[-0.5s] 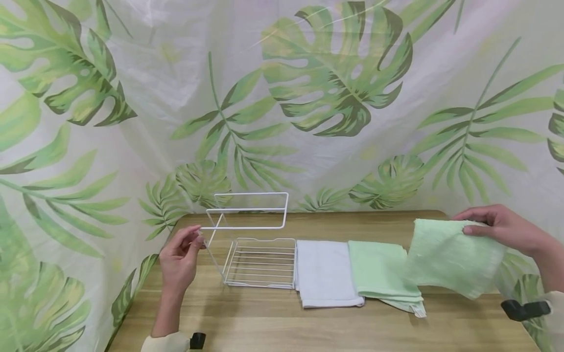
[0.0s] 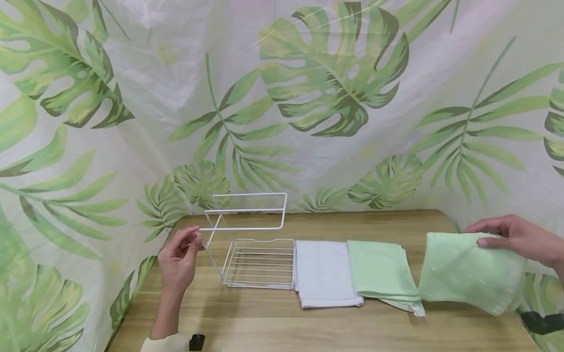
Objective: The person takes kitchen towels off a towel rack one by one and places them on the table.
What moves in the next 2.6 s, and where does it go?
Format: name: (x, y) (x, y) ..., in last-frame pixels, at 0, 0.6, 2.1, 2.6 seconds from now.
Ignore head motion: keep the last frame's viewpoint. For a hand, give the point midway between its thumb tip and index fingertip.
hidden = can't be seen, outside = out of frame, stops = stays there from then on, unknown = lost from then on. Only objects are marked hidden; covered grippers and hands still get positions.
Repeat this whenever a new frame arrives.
light green folded towel: (471, 271) (457, 278) (436, 275) (436, 275)
right hand: (458, 237) (441, 246) (412, 245) (413, 244)

